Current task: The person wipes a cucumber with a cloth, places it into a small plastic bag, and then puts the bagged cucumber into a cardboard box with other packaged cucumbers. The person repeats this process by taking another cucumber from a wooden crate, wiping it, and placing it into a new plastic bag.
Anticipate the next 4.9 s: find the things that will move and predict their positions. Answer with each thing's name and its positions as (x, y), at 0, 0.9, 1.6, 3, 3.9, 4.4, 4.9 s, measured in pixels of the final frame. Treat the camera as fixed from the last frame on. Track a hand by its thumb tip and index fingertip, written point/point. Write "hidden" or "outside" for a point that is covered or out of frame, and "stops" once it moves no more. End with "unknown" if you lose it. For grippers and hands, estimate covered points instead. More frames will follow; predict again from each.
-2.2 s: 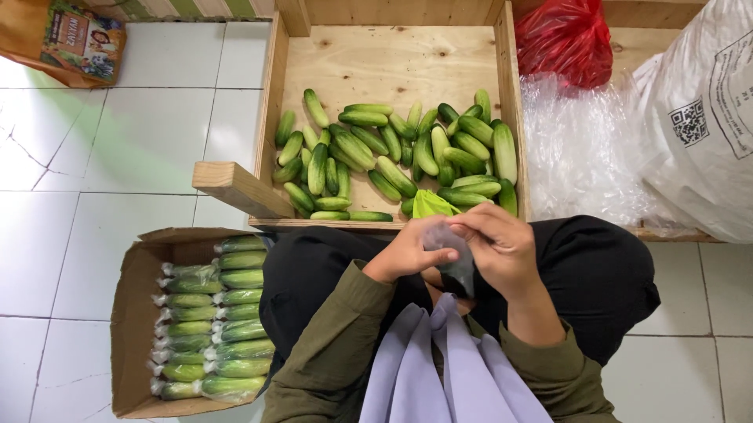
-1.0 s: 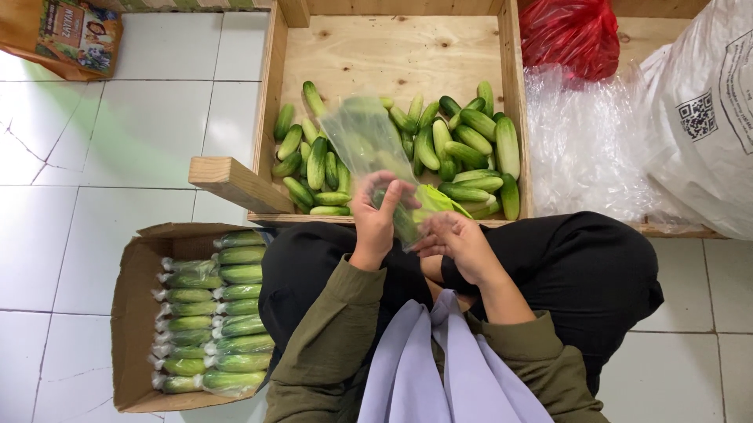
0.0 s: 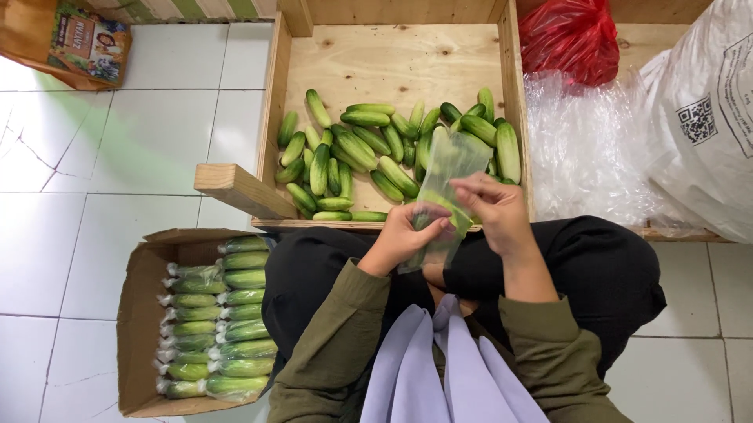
cucumber in clear plastic bag: (438, 221) (405, 218) (399, 217) (406, 204) (395, 228) (417, 267) (422, 260)
left hand: (454, 224)/(455, 215) (413, 190)/(415, 179) (397, 182)/(404, 179) (400, 184)/(407, 170) (391, 185)/(401, 205) (456, 249)/(441, 265) (452, 230)/(433, 259)
right hand: (452, 190)/(453, 179) (414, 235)/(416, 224) (424, 218)/(422, 208) (424, 228)/(432, 205) (412, 246)/(404, 234) (436, 241)/(439, 224) (532, 191)/(489, 155)

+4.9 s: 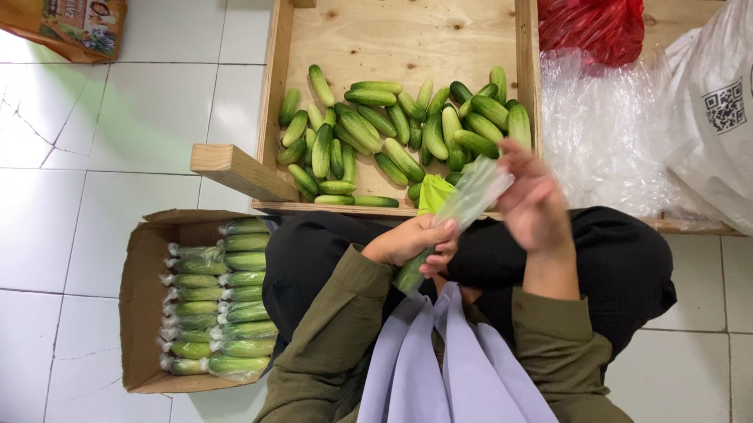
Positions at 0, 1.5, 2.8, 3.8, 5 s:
cucumber in clear plastic bag: (426, 251) (435, 219) (442, 207) (445, 199) (442, 218)
left hand: (459, 221)/(437, 250) (451, 216)/(449, 210) (422, 176)/(416, 189) (427, 182)/(423, 190) (451, 210)/(444, 200)
right hand: (546, 184)/(501, 142) (505, 198)/(502, 195) (412, 207)/(408, 200) (433, 203)/(430, 201) (447, 199)/(451, 195)

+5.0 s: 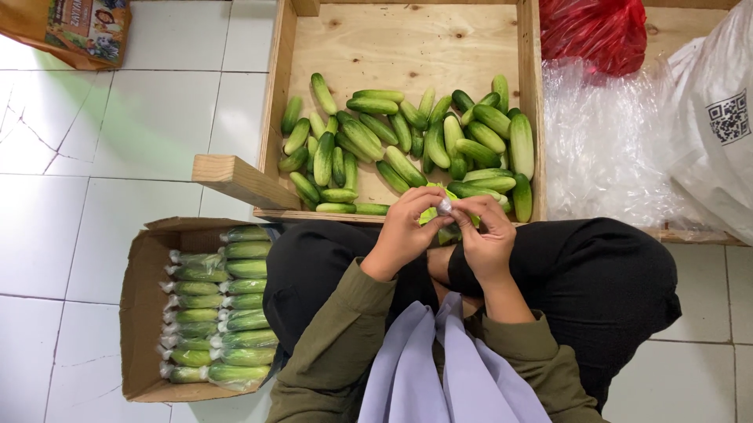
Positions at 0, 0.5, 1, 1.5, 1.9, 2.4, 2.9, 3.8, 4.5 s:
cucumber in clear plastic bag: (445, 226) (445, 228) (440, 237) (430, 240) (438, 238) (444, 234) (437, 223) (230, 306) (260, 286)
left hand: (454, 218)/(447, 208) (450, 222)/(445, 215) (444, 220)/(444, 213) (442, 208)/(442, 200) (448, 213)/(454, 201) (454, 214)/(457, 209) (423, 183)/(431, 194) (232, 319)/(229, 320) (262, 327)/(240, 324)
right hand: (450, 207)/(454, 203) (457, 206)/(445, 197) (452, 211)/(449, 216) (458, 207)/(451, 205) (456, 204)/(453, 208) (470, 198)/(468, 205) (455, 204)/(442, 200) (236, 330)/(244, 308) (273, 303)/(281, 291)

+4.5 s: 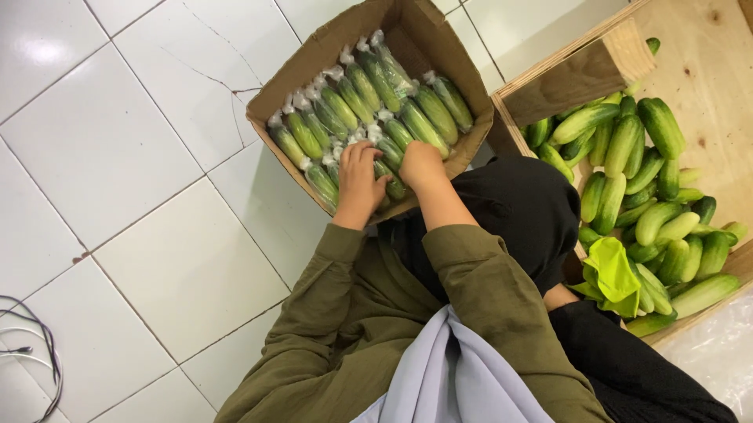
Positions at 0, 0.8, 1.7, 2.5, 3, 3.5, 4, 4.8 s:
cucumber in clear plastic bag: (398, 139) (411, 134) (462, 160) stops
lime green cloth: (609, 276) (609, 276) (620, 269) (617, 266) (621, 269) (720, 319) (708, 304) (689, 323)
pale-tipped green cucumber: (591, 197) (591, 197) (591, 197) (593, 203) (579, 209) (645, 248) (691, 283) (667, 316)
left hand: (388, 178)/(379, 158) (432, 159)/(434, 152) (603, 264)/(606, 259) (596, 211)/(609, 198) (579, 204)/(571, 201) (666, 245)/(652, 244) (692, 262)/(687, 276) (673, 331)/(667, 313)
right hand: (405, 168)/(415, 166) (439, 148)/(443, 131) (602, 280)/(619, 274) (615, 285)/(630, 271) (619, 287)/(631, 272) (712, 323)/(726, 324) (675, 307)/(703, 296) (710, 314)/(690, 309)

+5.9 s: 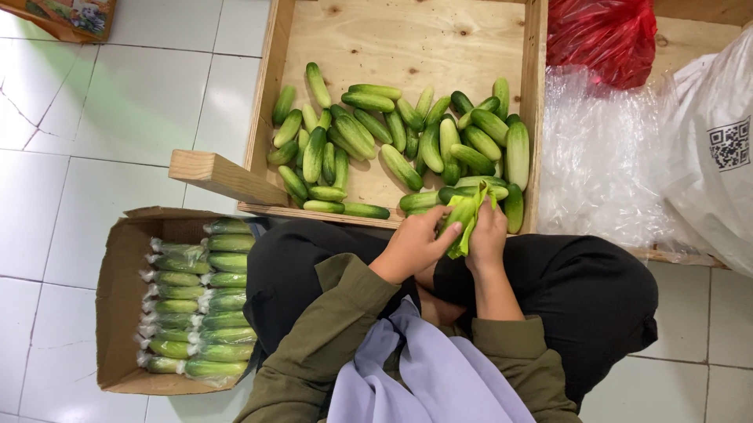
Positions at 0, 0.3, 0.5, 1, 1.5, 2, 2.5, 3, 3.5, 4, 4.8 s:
lime green cloth: (471, 213) (464, 211) (436, 220) (442, 219) (458, 211) (458, 208) (433, 225) (468, 217) (434, 217) (459, 211) (430, 215)
pale-tipped green cucumber: (455, 219) (430, 201) (428, 200) (434, 204) (447, 232) (447, 228) (428, 203) (457, 231) (426, 197) (446, 238) (419, 196)
left hand: (459, 228)/(453, 211) (424, 189)/(431, 189) (420, 192)/(427, 186) (425, 198)/(435, 181) (444, 209)/(453, 200) (433, 210)/(449, 195) (414, 190)/(427, 181) (471, 236)/(464, 207) (413, 189)/(427, 186) (449, 210)/(461, 204) (406, 192)/(405, 171)
right hand: (487, 195)/(469, 198) (488, 200)/(480, 177) (430, 224)/(454, 185) (447, 224)/(452, 185) (469, 215)/(454, 194) (468, 204)/(461, 190) (436, 229)/(445, 193) (480, 207)/(467, 212) (429, 226)/(446, 192) (464, 216)/(461, 196) (424, 222)/(435, 188)

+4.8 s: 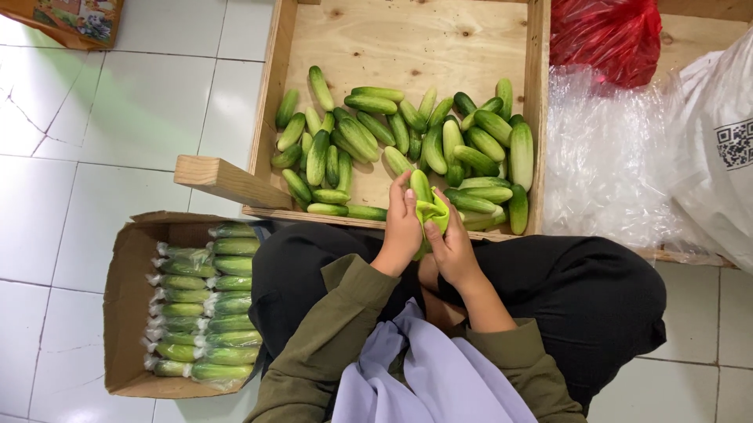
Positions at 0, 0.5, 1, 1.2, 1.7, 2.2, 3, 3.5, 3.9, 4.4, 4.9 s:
lime green cloth: (433, 215) (445, 223) (466, 222) (480, 220) (437, 231) (473, 219) (466, 221) (438, 222) (430, 228) (457, 229) (457, 219)
pale-tipped green cucumber: (422, 196) (445, 207) (457, 236) (461, 235) (432, 205) (458, 235) (452, 232) (425, 206) (420, 205) (444, 227) (436, 215)
left hand: (408, 192)/(408, 172) (443, 197)/(445, 182) (472, 232)/(469, 206) (478, 237)/(477, 205) (422, 192)/(418, 171) (455, 221)/(463, 208) (456, 210)/(460, 207) (401, 193)/(400, 171) (399, 189)/(411, 180) (446, 208)/(449, 198) (439, 201)/(434, 189)
right hand: (428, 222)/(438, 188) (440, 227)/(455, 193) (484, 205)/(470, 215) (495, 199)/(477, 218) (440, 232)/(441, 189) (481, 203)/(465, 207) (476, 207)/(472, 208) (438, 225)/(447, 186) (422, 234)/(438, 187) (466, 220)/(462, 192) (449, 225)/(465, 204)

